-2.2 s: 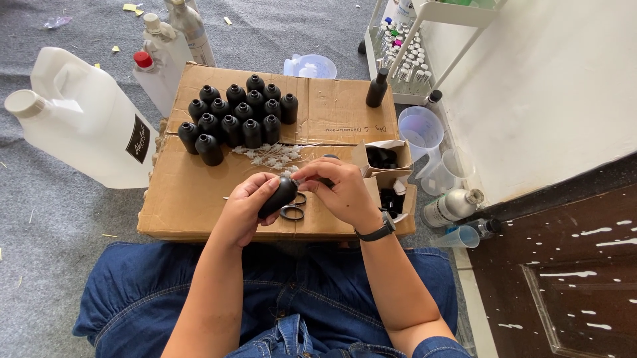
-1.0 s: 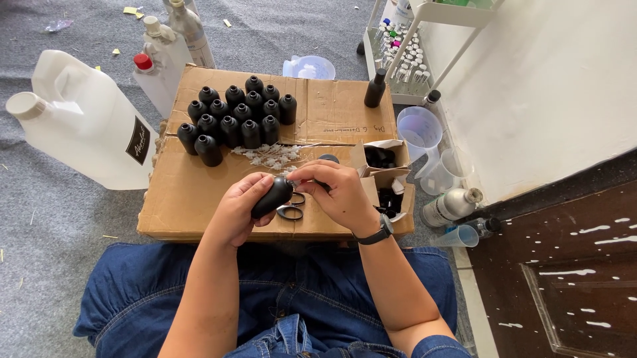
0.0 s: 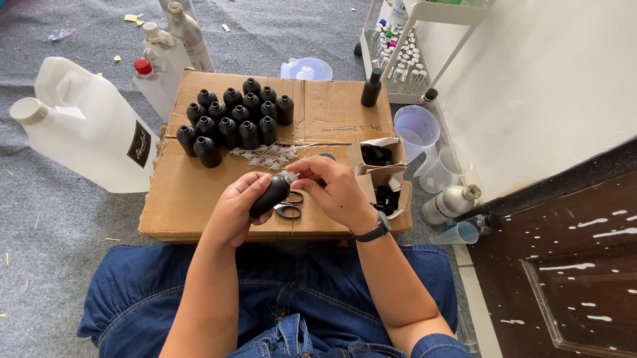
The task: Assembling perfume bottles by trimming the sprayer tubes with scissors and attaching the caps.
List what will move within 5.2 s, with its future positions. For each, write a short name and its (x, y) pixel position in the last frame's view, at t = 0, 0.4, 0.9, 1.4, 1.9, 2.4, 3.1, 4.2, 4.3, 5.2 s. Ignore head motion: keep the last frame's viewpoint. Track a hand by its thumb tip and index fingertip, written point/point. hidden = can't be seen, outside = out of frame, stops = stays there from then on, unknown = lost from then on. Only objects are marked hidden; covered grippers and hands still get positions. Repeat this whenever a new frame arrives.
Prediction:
right hand: (290, 182)/(290, 173) (294, 181)/(293, 179) (296, 180)/(298, 184) (298, 180)/(290, 167) (292, 184)/(289, 180) (291, 182)/(291, 179) (296, 187)/(293, 180) (296, 185)/(292, 180) (294, 186)/(291, 183) (291, 184)/(287, 165)

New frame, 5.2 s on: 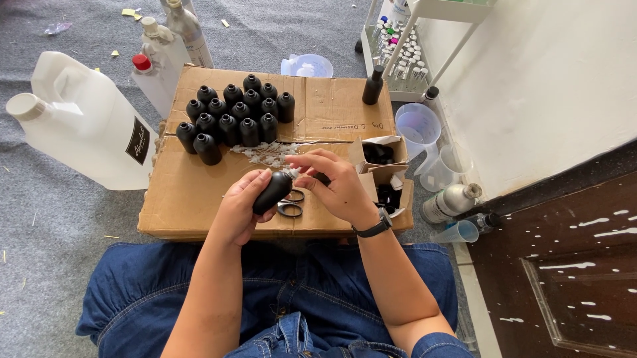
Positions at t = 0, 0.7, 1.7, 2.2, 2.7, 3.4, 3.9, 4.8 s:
left hand: (264, 170)/(275, 176) (264, 173)/(276, 177) (267, 172)/(279, 177) (265, 172)/(277, 175) (266, 172)/(277, 176) (265, 173)/(278, 177) (268, 175)/(278, 178) (272, 181)/(275, 184)
right hand: (292, 181)/(288, 162) (292, 180)/(290, 174) (295, 180)/(291, 172) (293, 179)/(290, 171) (293, 179)/(290, 171) (298, 181)/(293, 173) (295, 182)/(296, 176) (293, 181)/(292, 183)

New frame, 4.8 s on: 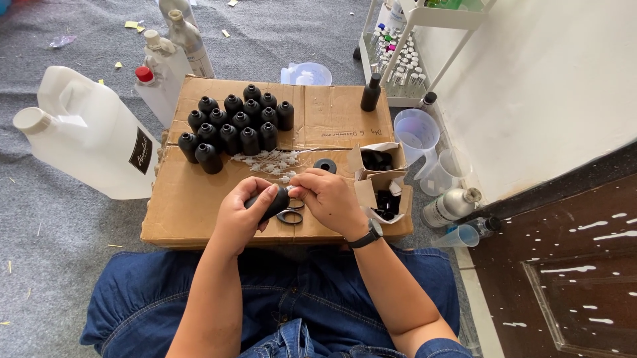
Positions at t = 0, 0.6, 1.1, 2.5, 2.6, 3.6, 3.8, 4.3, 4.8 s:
black perfume bottle: (269, 203) (282, 191) (276, 195) (273, 197) (273, 197) (273, 199) (274, 199) (265, 197) (226, 196)
white sprayer pump: (290, 189) (285, 171) (275, 186) (272, 189) (273, 189) (273, 192) (273, 191) (260, 189) (215, 191)
black collar cap: hidden hidden hidden hidden hidden hidden hidden (371, 174) (284, 186)
left hand: (271, 188)/(275, 190) (294, 204)/(282, 173) (290, 208)/(277, 180) (284, 210)/(273, 183) (284, 210)/(273, 183) (284, 212)/(273, 185) (285, 212)/(273, 185) (280, 208)/(262, 182) (242, 196)/(212, 186)
right hand: (291, 188)/(290, 189) (320, 160)/(316, 145) (390, 163)/(389, 158) (378, 200)/(378, 195) (378, 201)/(378, 195) (380, 203)/(375, 192) (385, 198)/(384, 190) (379, 174)/(375, 164) (280, 191)/(278, 180)

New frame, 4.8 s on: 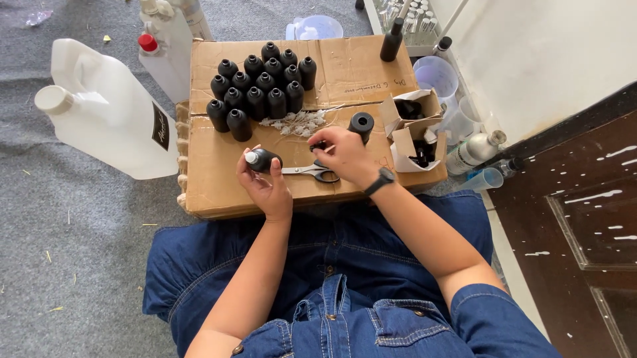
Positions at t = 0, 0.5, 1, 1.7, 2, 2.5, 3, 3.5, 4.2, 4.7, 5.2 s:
black perfume bottle: (264, 161) (265, 160) (267, 161) (273, 156) (298, 125) (331, 149) (332, 158) (332, 165) (325, 156) (327, 159) (328, 160)
white sprayer pump: (252, 157) (254, 153) (257, 153) (258, 137) (298, 93) (338, 120) (340, 132) (341, 140) hidden hidden hidden
black collar cap: (317, 146) (305, 151) (307, 123) (339, 122) (358, 113) (367, 109) (349, 125) (344, 132) (327, 120) (328, 125) (329, 128)
left hand: (279, 160)/(249, 152) (282, 159)/(252, 151) (285, 161)/(257, 153) (278, 151)/(261, 141) (301, 113)/(292, 92) (333, 139)/(331, 120) (334, 145)/(334, 129) (334, 153)/(335, 136) (319, 143)/(316, 111) (321, 145)/(318, 117) (321, 146)/(320, 121)
right hand: (314, 151)/(311, 140) (304, 156)/(301, 148) (298, 133)/(300, 119) (329, 135)/(332, 115) (350, 125)/(354, 105) (378, 107)/(371, 99) (355, 124)/(352, 112) (349, 135)/(349, 129) (317, 195)/(329, 110) (317, 188)/(329, 115) (319, 188)/(330, 119)

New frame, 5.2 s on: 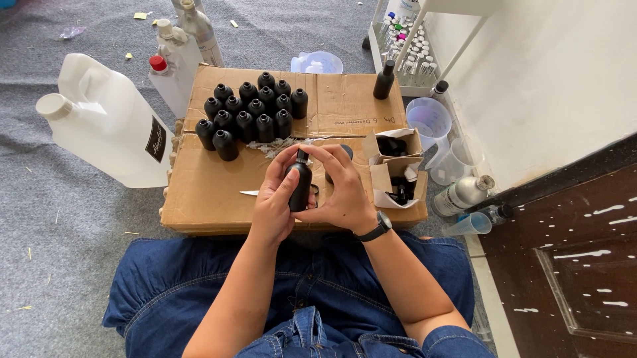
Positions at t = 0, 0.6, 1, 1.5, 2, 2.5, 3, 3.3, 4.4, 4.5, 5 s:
black perfume bottle: (299, 186) (295, 180) (275, 179) (277, 180) (283, 182) (295, 176) (317, 191) (321, 196) stops
black collar cap: (303, 155) (301, 150) (282, 150) (286, 152) (295, 154) (309, 146) hidden hidden hidden hidden hidden
black cylindrical capping tool: (340, 162) (340, 162) (340, 162) (336, 162) (350, 140) (342, 114) (360, 135) (360, 139) (361, 148) stops
left hand: (294, 171)/(296, 148) (294, 172)/(294, 153) (272, 169)/(273, 154) (274, 170)/(278, 156) (280, 170)/(284, 158) (294, 162)/(297, 149) (319, 176)/(322, 166) (325, 178)/(327, 173) (325, 181)/(321, 181) stops
right hand: (288, 213)/(302, 147) (286, 207)/(303, 142) (307, 165)/(330, 121) (325, 171)/(325, 138) (368, 132)/(367, 121) (361, 92)/(357, 79) (369, 118)/(355, 118) (361, 123)/(354, 126) (372, 132)/(363, 135) stops

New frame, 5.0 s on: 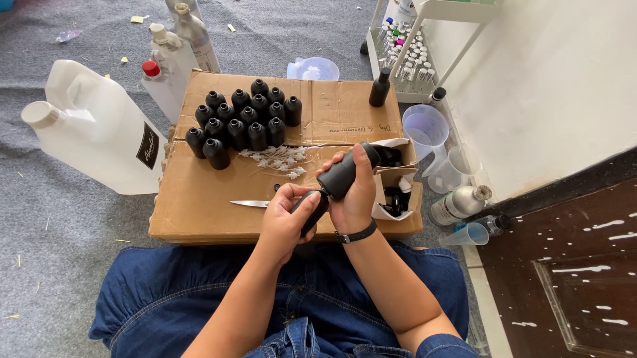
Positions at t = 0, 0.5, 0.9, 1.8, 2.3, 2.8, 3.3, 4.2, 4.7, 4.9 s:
black perfume bottle: (310, 212) (310, 210) (308, 197) (314, 212) (312, 211) (313, 210) (313, 207) (325, 203) (324, 215) (323, 212)
black collar cap: hidden (326, 191) (324, 177) hidden hidden hidden hidden (343, 184) hidden hidden
black cylindrical capping tool: (348, 172) (346, 165) (352, 153) (358, 167) (357, 167) (356, 170) (351, 167) (373, 163) (365, 166) (372, 171)
left hand: (314, 194)/(310, 195) (321, 198)/(315, 192) (304, 192)/(305, 176) (323, 197)/(326, 210) (325, 201)/(321, 217) (322, 195)/(322, 211) (330, 200)/(322, 208) (328, 205)/(325, 181) (330, 208)/(332, 217) (327, 202)/(332, 209)
right hand: (360, 146)/(353, 150) (355, 139)/(349, 145) (372, 135)/(356, 129) (371, 142)/(365, 141) (360, 143)/(365, 141) (369, 143)/(363, 145) (355, 140)/(355, 145) (388, 138)/(383, 137) (374, 140)/(368, 139) (391, 147)/(383, 144)

